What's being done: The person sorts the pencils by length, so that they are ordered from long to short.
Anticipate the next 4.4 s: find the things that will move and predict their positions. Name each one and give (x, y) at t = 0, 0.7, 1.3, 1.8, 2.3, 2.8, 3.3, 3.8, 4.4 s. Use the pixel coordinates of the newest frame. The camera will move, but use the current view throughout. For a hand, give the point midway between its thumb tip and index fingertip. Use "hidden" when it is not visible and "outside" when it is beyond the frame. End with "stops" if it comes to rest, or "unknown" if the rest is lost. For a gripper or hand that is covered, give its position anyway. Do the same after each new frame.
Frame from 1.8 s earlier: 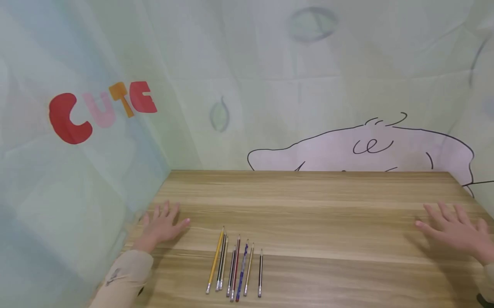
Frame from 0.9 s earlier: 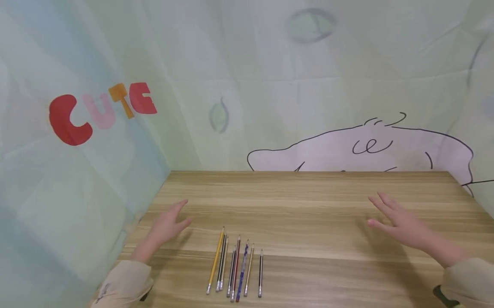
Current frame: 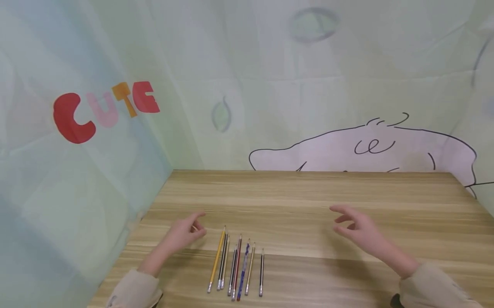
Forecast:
left hand: (198, 220) (207, 234) (210, 240) (211, 243) stops
right hand: (320, 215) (282, 228) (255, 238) (237, 240) (229, 242) (227, 245) (227, 252) stops

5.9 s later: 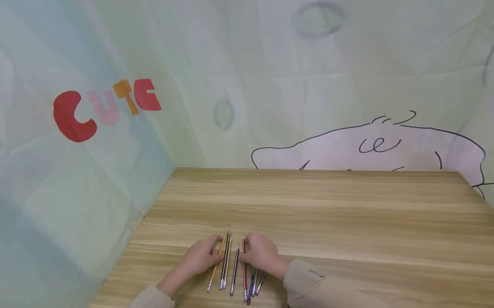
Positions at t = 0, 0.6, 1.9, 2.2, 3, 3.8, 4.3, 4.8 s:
right hand: (233, 250) (233, 251) (230, 255) (231, 257) (235, 259) (231, 255) (232, 258) (232, 258)

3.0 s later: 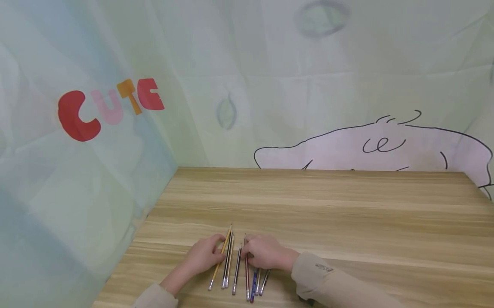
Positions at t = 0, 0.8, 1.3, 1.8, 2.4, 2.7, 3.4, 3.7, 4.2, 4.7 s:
yellow pencil: (221, 257) (221, 257) (221, 256) (220, 256) (221, 257) (221, 256) (233, 238) (250, 229) (279, 232) (295, 241)
red and black striped pencil: (247, 267) (247, 267) (249, 268) (249, 267) (250, 267) (250, 260) (263, 235) (274, 231) (295, 231) (305, 242)
left hand: (218, 245) (218, 245) (218, 245) (218, 245) (218, 245) (217, 245) (227, 226) (243, 220) (271, 223) (286, 233)
right hand: (237, 259) (232, 254) (233, 257) (234, 257) (233, 256) (235, 248) (249, 223) (261, 218) (283, 216) (293, 228)

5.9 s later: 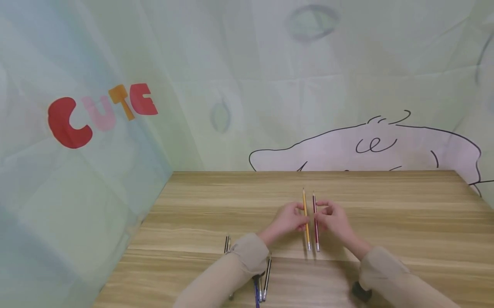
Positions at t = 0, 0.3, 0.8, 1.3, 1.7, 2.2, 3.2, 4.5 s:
left hand: (298, 214) (298, 212) (296, 217) (296, 217) (296, 217) (296, 216) (296, 217) (238, 213)
right hand: (305, 208) (305, 203) (301, 207) (301, 210) (300, 212) (301, 213) (302, 213) (288, 220)

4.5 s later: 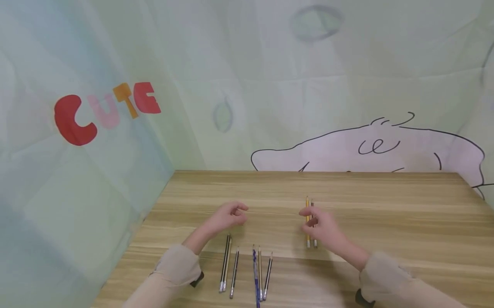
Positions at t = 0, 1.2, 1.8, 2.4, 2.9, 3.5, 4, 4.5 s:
left hand: (239, 212) (219, 230) (219, 245) stops
right hand: (289, 219) (253, 252) (242, 255) (240, 257) (239, 261) stops

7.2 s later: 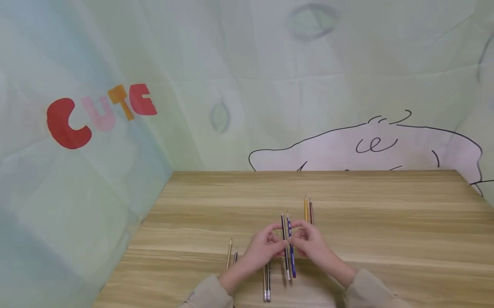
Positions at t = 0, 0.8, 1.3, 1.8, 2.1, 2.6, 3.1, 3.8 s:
long black striped pencil: (285, 246) (302, 241) (315, 223) (319, 220) (320, 221) stops
blue patterned pencil: (291, 246) (308, 244) (326, 231) (336, 223) (337, 224) (337, 223) (337, 224) (333, 221)
left hand: (277, 232) (294, 227) (304, 214) (310, 213) (310, 215) stops
right hand: (278, 233) (294, 231) (313, 220) (323, 211) (324, 211) (324, 211) (325, 213) (320, 209)

